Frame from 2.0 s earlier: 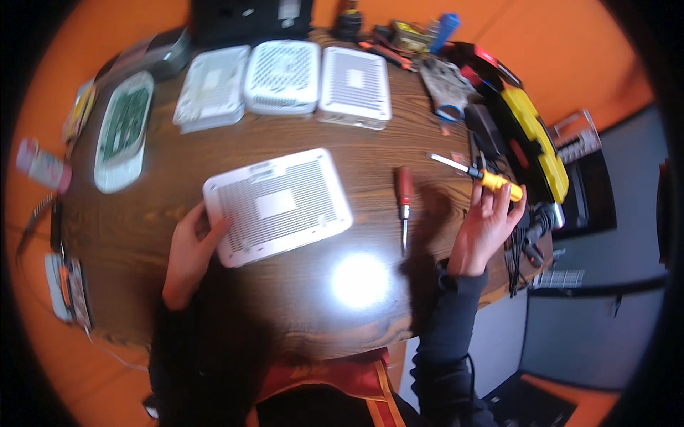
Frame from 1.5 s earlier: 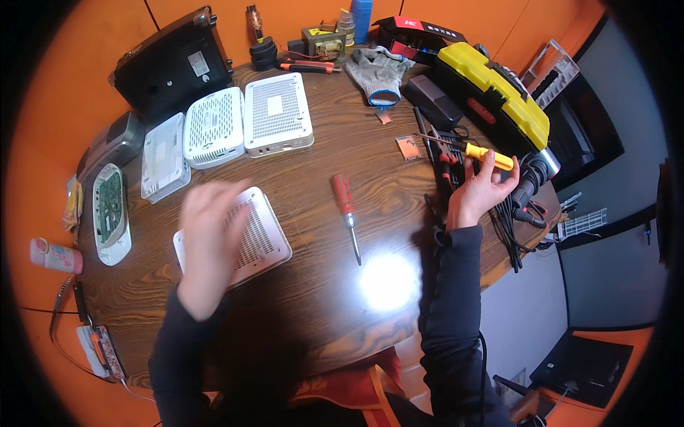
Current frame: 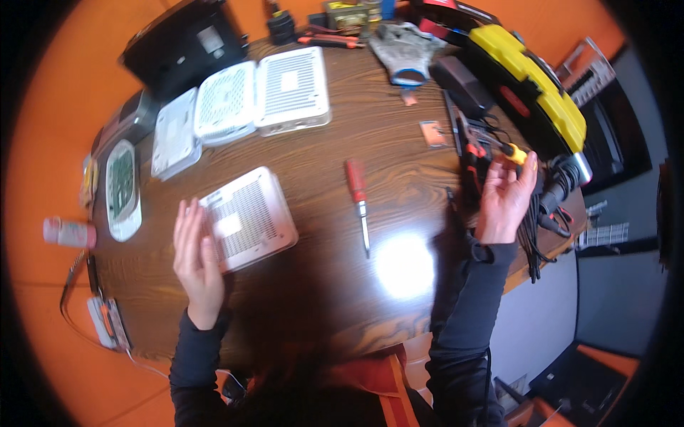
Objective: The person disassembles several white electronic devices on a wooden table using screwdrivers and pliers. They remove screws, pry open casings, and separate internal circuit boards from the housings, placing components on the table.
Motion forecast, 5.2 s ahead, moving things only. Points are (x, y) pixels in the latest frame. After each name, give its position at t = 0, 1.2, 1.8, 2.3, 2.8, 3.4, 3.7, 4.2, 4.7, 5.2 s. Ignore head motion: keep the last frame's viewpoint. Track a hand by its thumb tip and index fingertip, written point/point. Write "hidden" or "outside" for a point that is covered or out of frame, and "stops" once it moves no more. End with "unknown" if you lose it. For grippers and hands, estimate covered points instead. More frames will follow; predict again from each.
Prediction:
white vented casing base: (237, 222) (228, 236) (225, 242) (207, 256) (200, 259) (205, 263) (201, 286) (231, 290) (209, 265) (242, 254)
white plain casing cover: hidden hidden (179, 262) (189, 277) (184, 280) (184, 288) (170, 298) (202, 295) (180, 269) (139, 275)
yellow-handled screwdriver: (507, 149) (260, 261) stops
left hand: (209, 232)/(203, 200) (233, 283)/(197, 231) (218, 300)/(183, 226) (184, 307)/(190, 231) (159, 303)/(181, 228) (161, 323)/(192, 237) (142, 313)/(178, 257) (159, 323)/(209, 265) (203, 327)/(193, 242) (152, 313)/(179, 238)
right hand: (534, 157)/(529, 154) (303, 266)/(285, 185) (284, 293)/(247, 214) (243, 330)/(230, 253) (249, 337)/(233, 254) (257, 351)/(232, 264) (266, 346)/(216, 281) (283, 278)/(215, 281) (199, 309)/(231, 229) (227, 299)/(236, 244)

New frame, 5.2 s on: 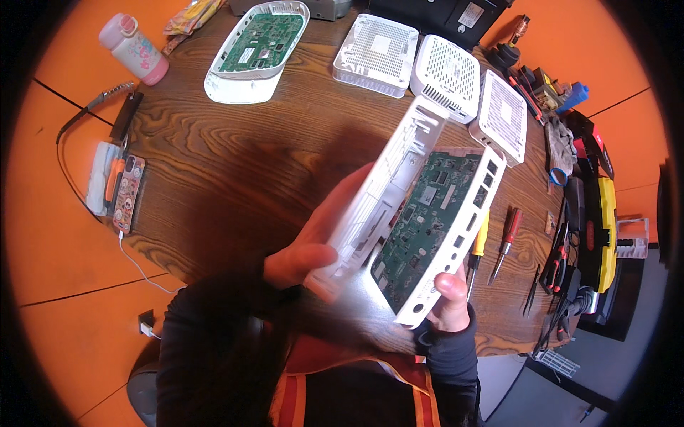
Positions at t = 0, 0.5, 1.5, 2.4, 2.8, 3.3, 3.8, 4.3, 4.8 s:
white vented casing base: (454, 237) (464, 228) (459, 251) (446, 264) (470, 300) (455, 247) (457, 249) (452, 251) (381, 283)
white plain casing cover: (379, 197) (340, 156) (344, 171) stops
green circuit board: (425, 222) (456, 225) (448, 245) (436, 257) (434, 263) (212, 152) (226, 168) (235, 169) (235, 169)
left hand: (327, 253)/(381, 169) (263, 153)/(313, 149) (434, 334)/(470, 274) (430, 202)/(423, 189) (416, 237)/(395, 215) (152, 181)/(157, 165) (178, 192)/(176, 183) (183, 203)/(168, 183) (356, 276)/(365, 253)
right hand: (438, 277)/(421, 214) (520, 251)/(435, 189) (517, 270)/(464, 224) (516, 284)/(414, 233) (506, 260)/(437, 222) (499, 247)/(428, 219) (487, 243)/(425, 222) (477, 245)/(417, 228) (463, 287)/(454, 270)

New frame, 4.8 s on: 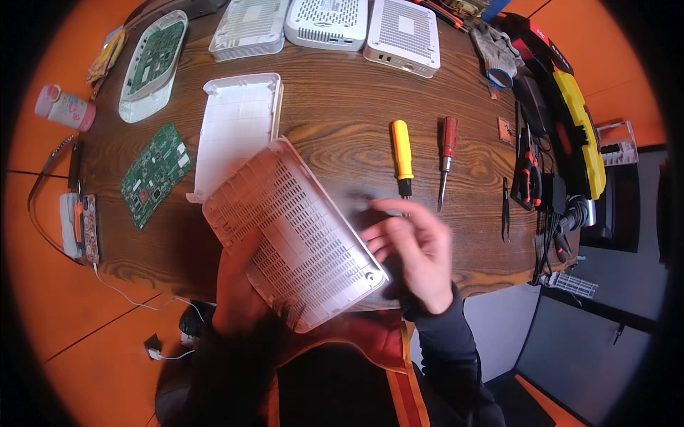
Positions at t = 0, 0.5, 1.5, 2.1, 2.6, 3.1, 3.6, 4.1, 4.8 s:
white vented casing base: (294, 237) (320, 230) (322, 228) (322, 249) (364, 233) (351, 226) stops
red and black needle-nose pliers: (529, 163) (529, 163) (529, 163) (539, 197) (450, 313) (433, 319) (439, 319) (434, 319) (437, 312)
left hand: (256, 235)/(273, 210) (298, 223)/(290, 192) (298, 224)/(293, 192) (344, 226)/(354, 193) (375, 228)/(397, 194) (349, 244)/(365, 197) unknown
right hand: (394, 220)/(379, 204) (421, 192)/(437, 168) (512, 176)/(538, 172) (553, 230)/(524, 189) (475, 325)/(456, 306) (447, 337)/(444, 317) (449, 336)/(446, 317) (449, 336)/(445, 316) (455, 329)/(447, 310)

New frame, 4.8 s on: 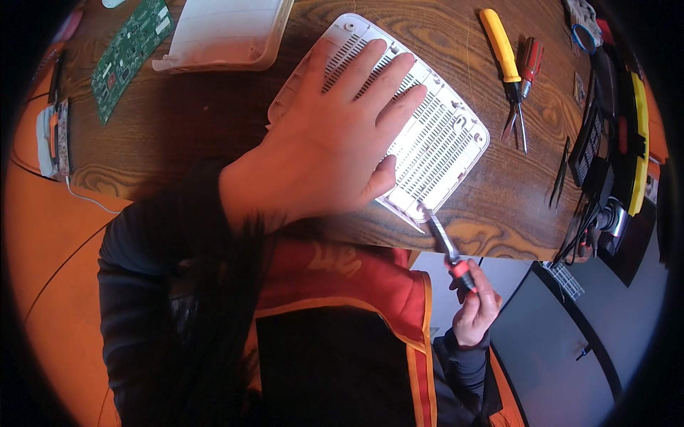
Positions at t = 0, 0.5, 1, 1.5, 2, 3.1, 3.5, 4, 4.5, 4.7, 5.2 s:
white vented casing base: (385, 124) (388, 114) (454, 9) (414, 28) (376, 17) (427, 111) (407, 113) (398, 110) (591, 75) outside outside
yellow-handled screwdriver: (511, 77) (511, 77) (511, 77) (511, 77) (511, 77) (636, 154) (625, 173) (617, 133) (562, 341) (534, 275) (514, 260)
red and black needle-nose pliers: (456, 264) (525, 241) (578, 194) (537, 132) (549, 117) stops
left hand: (377, 148)/(419, 90) (374, 205)/(374, 186) outside (330, 19)/outside (298, 19)/outside (421, 90)/outside (427, 83)/(413, 25) (421, 82)/(411, 18) (465, 282)/(651, 199) (458, 207)/(657, 164) (440, 186)/(599, 126)
right hand: (474, 292)/(467, 264) (538, 284)/(517, 231) (557, 224)/(574, 194) (525, 161)/(554, 149) (546, 135)/(566, 128) unknown

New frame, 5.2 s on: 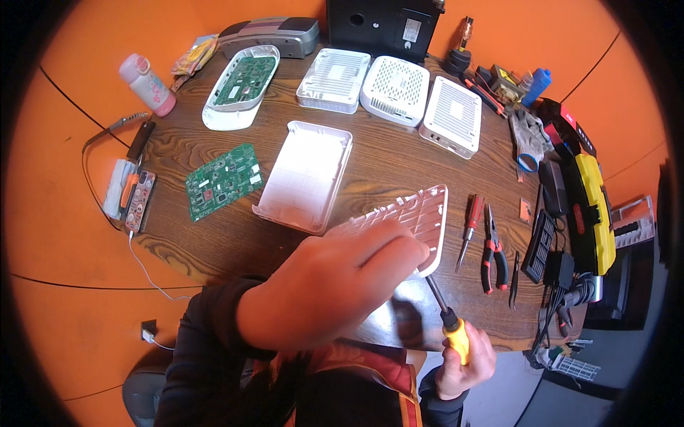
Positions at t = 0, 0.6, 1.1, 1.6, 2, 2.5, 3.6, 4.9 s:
white vented casing base: (398, 226) (408, 228) (418, 234) (408, 225) (409, 238) (417, 247) (409, 246) (389, 202)
yellow-handled screwdriver: (454, 329) (443, 328) (452, 329) (466, 331) (467, 335) (463, 353) (451, 337) (436, 330)
left hand: (383, 277)/(416, 251) (390, 288)/(408, 253) (399, 280)/(407, 246) (400, 290)/(427, 249) (401, 292)/(439, 248) (411, 300)/(447, 256) (403, 293)/(440, 236) (336, 160)/(349, 152)
right hand: (438, 347)/(461, 322) (449, 340)/(441, 307) (439, 340)/(457, 313) (446, 340)/(476, 311) (450, 344)/(474, 315) (468, 360)/(426, 350) (443, 348)/(432, 337) (430, 342)/(443, 319)

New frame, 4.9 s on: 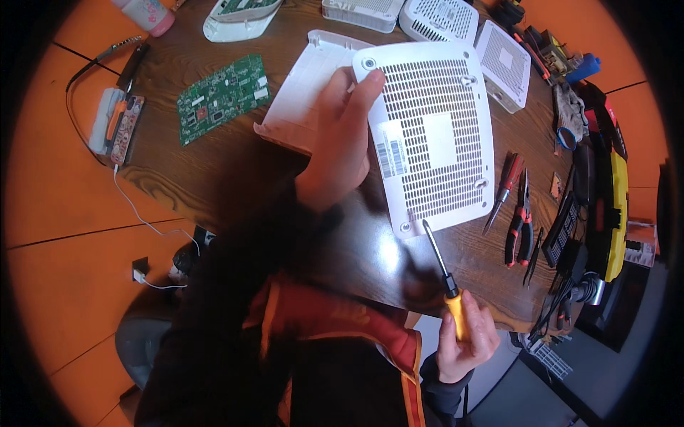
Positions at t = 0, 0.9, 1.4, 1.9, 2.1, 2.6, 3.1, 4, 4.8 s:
white vented casing base: (433, 139) (432, 134) (423, 122) (415, 119) (411, 118) (414, 123) (404, 114) (411, 132) (406, 129)
yellow-handled screwdriver: (454, 299) (435, 273) (449, 257) (447, 256) (439, 255) (468, 236) (449, 231) (452, 244) (440, 250)
left hand: (373, 74)/(388, 70) (406, 116)/(379, 101) (404, 119)/(366, 101) (401, 102)/(369, 86) (395, 96)/(366, 81) (394, 113)/(360, 89) (375, 105)/(352, 73) (392, 99)/(363, 88) (390, 94)/(361, 87)
right hand: (445, 312)/(466, 290) (439, 298)/(449, 268) (471, 282)/(471, 273) (449, 288)/(468, 253) (446, 295)/(460, 256) (481, 246)/(547, 279) (455, 250)/(520, 268) (470, 263)/(486, 262) (450, 289)/(464, 264)

